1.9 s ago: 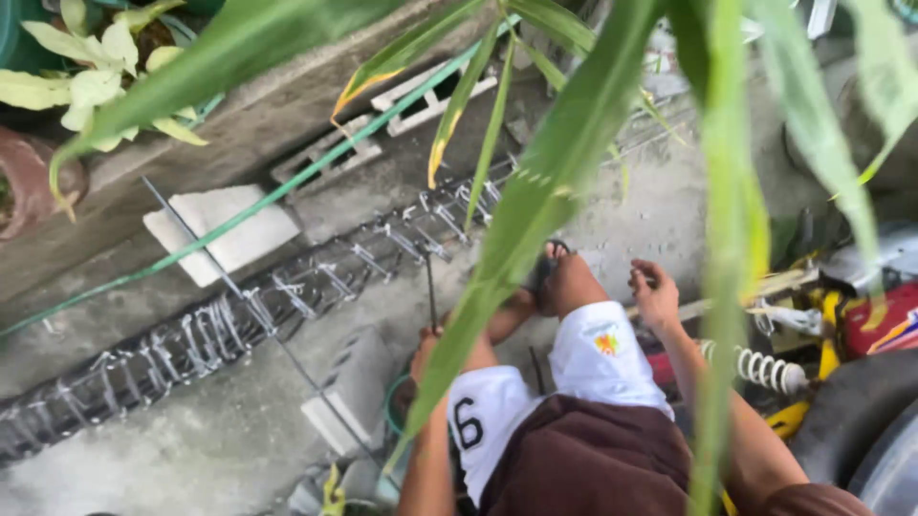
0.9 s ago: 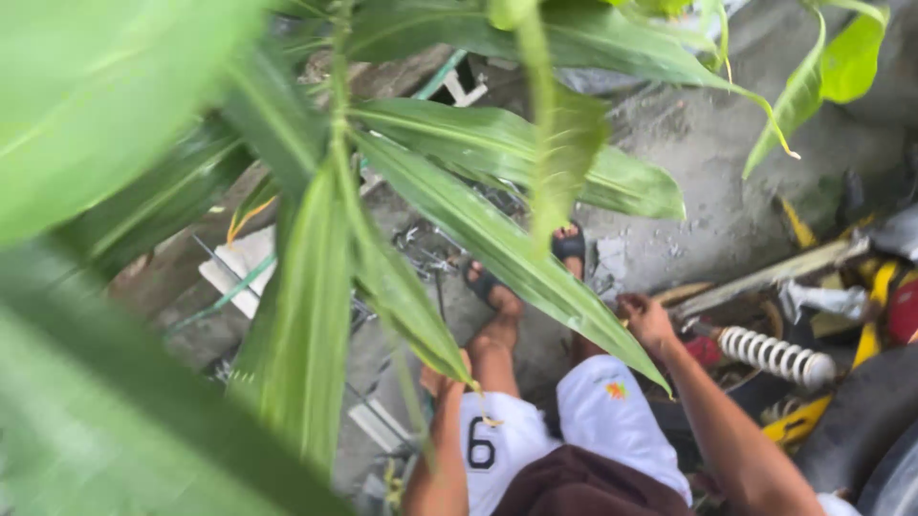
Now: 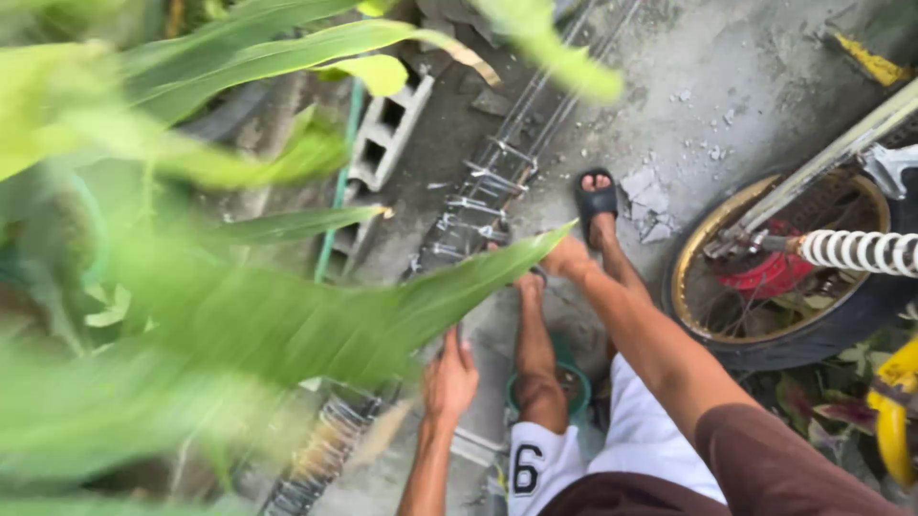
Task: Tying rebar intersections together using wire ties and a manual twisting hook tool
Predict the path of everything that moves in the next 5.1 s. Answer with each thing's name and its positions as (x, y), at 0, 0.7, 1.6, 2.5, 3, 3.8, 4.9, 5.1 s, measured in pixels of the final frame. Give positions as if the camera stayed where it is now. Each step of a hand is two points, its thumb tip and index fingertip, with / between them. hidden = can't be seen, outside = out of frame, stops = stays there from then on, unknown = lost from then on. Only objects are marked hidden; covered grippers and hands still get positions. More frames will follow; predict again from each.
metal twisting hook tool: (458, 330) hidden (498, 122) (410, 135) (462, 206) (472, 258) (519, 243) (506, 271)
left hand: (466, 331)/(455, 318) (485, 188)/(482, 167) (483, 174)/(474, 168) (436, 188)/(432, 187) (457, 216)/(454, 219) (482, 285)/(469, 268) (539, 261)/(544, 258) (524, 290)/(531, 298)
right hand: (539, 263)/(542, 257) (566, 174)/(550, 146) (562, 180)/(548, 147) (553, 184)/(550, 152) (562, 185)/(553, 151) (560, 178)/(551, 153) (561, 173)/(552, 152) (572, 157)/(561, 132)

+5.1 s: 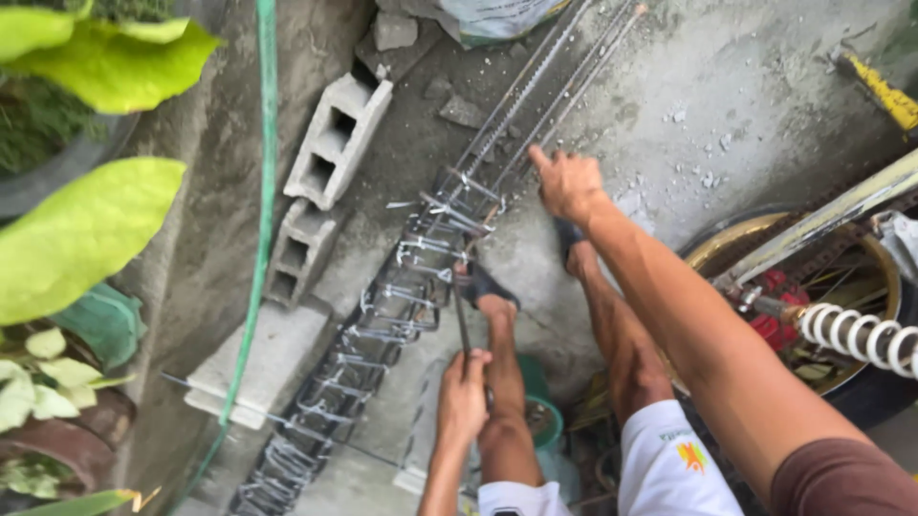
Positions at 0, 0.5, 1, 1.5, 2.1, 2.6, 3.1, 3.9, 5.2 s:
metal twisting hook tool: (462, 322) (478, 208) (496, 84) (523, 60) (486, 87) (436, 327) (416, 404) (392, 504) (376, 446)
left hand: (481, 350)/(490, 353) (448, 206)/(446, 184) (489, 147)/(464, 139) (484, 117)/(479, 88) (484, 167)/(457, 156) (450, 354)/(441, 355) (437, 444)/(433, 440) (418, 508)/(433, 505) (393, 455)/(409, 456)
right hand: (550, 178)/(538, 146) (577, 135)/(569, 107) (549, 123)/(547, 124) (542, 115)/(538, 126) (539, 127)/(537, 132) (600, 293)/(605, 293) (609, 324)/(617, 320) (617, 378)/(627, 364) (483, 442)/(492, 433)

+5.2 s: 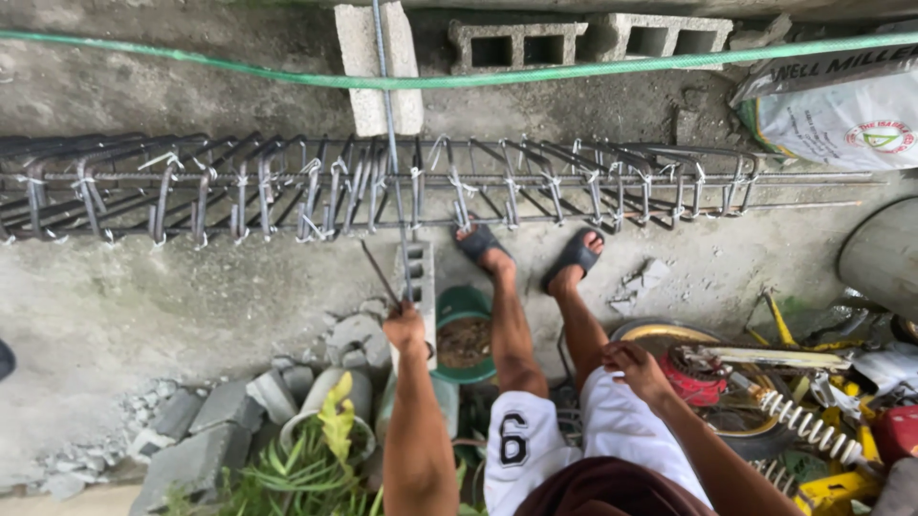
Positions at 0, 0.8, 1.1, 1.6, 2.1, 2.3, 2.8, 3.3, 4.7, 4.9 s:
metal twisting hook tool: (382, 278) (386, 274) (431, 282) (477, 280) (547, 310) (557, 298) (612, 285) (667, 285) (546, 267) (470, 269)
left hand: (405, 301)/(413, 313) (421, 300)/(423, 312) (473, 310)/(471, 317) (494, 308)/(501, 326) (556, 358)/(526, 323) (573, 352)/(550, 341) (618, 337)/(596, 343) (669, 343)/(641, 334) (532, 316)/(530, 320) (451, 321)/(453, 317)
right hand: (613, 349)/(606, 348) (530, 349)/(531, 343) (506, 332)/(496, 303) (530, 327)/(531, 324) (559, 295)/(550, 313) (570, 288)/(562, 307) (606, 262)/(592, 283) (656, 250)/(644, 270) (554, 230)/(551, 259) (484, 221)/(483, 243)

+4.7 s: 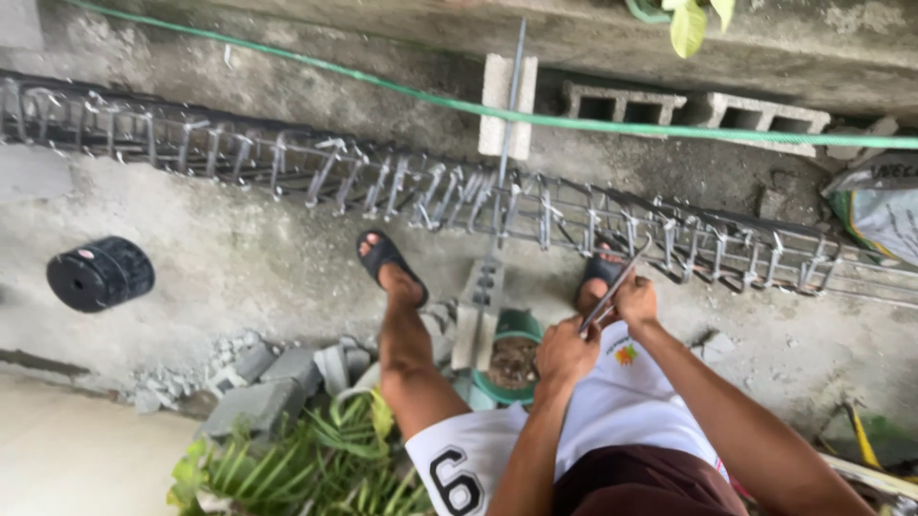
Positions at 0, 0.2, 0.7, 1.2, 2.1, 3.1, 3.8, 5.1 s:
metal twisting hook tool: (612, 288) (548, 274) (369, 245) (271, 251) (210, 211) (77, 195) (80, 200) (100, 195)
short folded silver tie wire: hidden hidden (389, 287) (304, 261) (241, 231) (93, 226) hidden (127, 189)
left hand: (592, 325)/(588, 331) (524, 311)/(524, 311) (368, 280)/(375, 284) (279, 277)/(287, 279) (210, 231)/(217, 241) (59, 226)/(76, 238) (45, 222)/(56, 214) (69, 198)/(69, 201)
right hand: (623, 269)/(615, 294) (562, 248)/(556, 268) (410, 218)/(399, 252) (311, 228)/(310, 242) (240, 195)/(260, 210) (111, 186)/(108, 216) (123, 190)/(122, 204) (125, 189)/(139, 189)

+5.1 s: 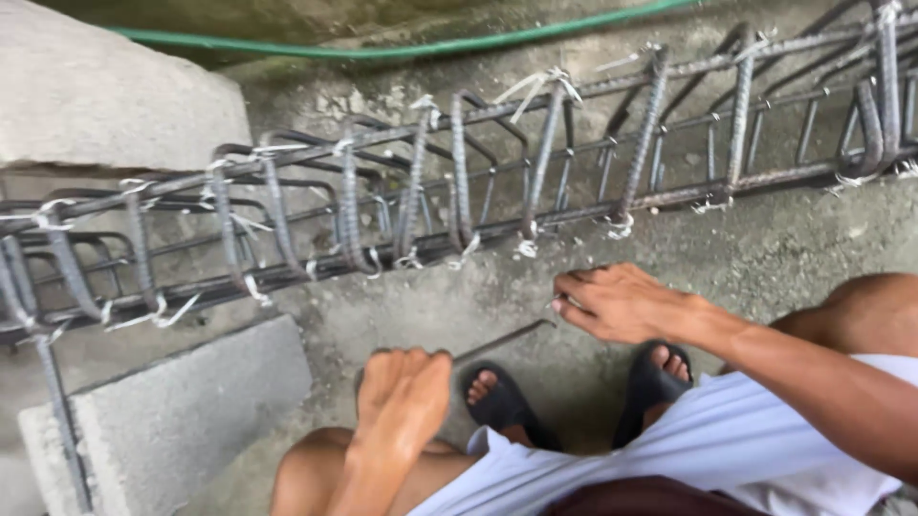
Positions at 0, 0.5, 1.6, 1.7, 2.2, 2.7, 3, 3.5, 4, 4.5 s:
metal twisting hook tool: (491, 345) (479, 370) (374, 368) (379, 353) (435, 333) (452, 338) (407, 337) (347, 345) (331, 341) (316, 348)
short folded silver tie wire: (552, 305) hidden (521, 291) (510, 290) (413, 293) (369, 295) (393, 277) (333, 292) (272, 345) (204, 67)
left hand: (434, 377)/(430, 384) (443, 402)/(444, 405) (343, 418)/(333, 425) (358, 400)/(342, 412) (404, 368)/(403, 369) (421, 367)/(416, 366) (389, 369)/(382, 374) (354, 393)/(359, 391) (341, 391)/(349, 385) (328, 398)/(338, 390)
right hand: (561, 304)/(572, 298) (499, 340)/(517, 333) (549, 289)/(528, 280) (544, 291)/(529, 286) (440, 298)/(443, 296) (396, 291)/(388, 294) (407, 273)/(407, 280) (362, 301)/(348, 294) (305, 343)/(292, 326) (224, 71)/(250, 54)

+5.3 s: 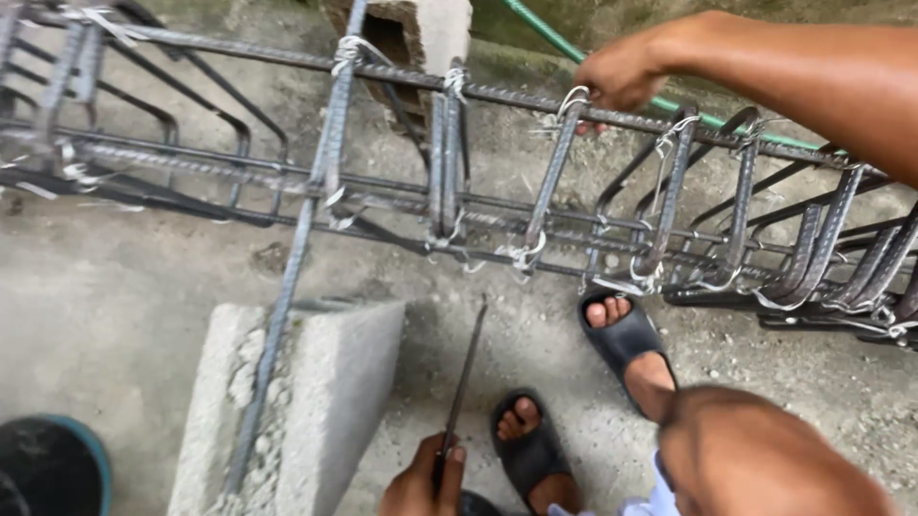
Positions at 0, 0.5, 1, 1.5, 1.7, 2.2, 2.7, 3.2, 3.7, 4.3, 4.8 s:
metal twisting hook tool: (463, 380) (470, 356) (484, 357) (492, 362) (490, 354) (481, 308) (473, 280) (470, 266) (475, 265) (469, 260) (473, 251)
short folded silver tie wire: (549, 126) (494, 192) (477, 208) hidden hidden hidden hidden hidden hidden hidden hidden
left hand: (455, 458)/(451, 445) (463, 420)/(463, 414) (486, 395)/(497, 386) (518, 409)/(501, 362) (516, 405)/(489, 362) (506, 368)/(512, 367) (497, 337)/(511, 333) (490, 326)/(508, 318) (502, 323)/(491, 312) (495, 316)/(489, 298) (490, 305)/(492, 290)
right hand: (603, 113)/(594, 127) (522, 175)/(521, 184) (513, 188)/(506, 191) (510, 199)/(500, 200) (495, 196)/(491, 197) (471, 190)/(485, 182) (470, 199)/(491, 183) (466, 192)/(475, 185) (495, 172)/(473, 186) (490, 177)/(476, 188) (488, 188)/(497, 190)

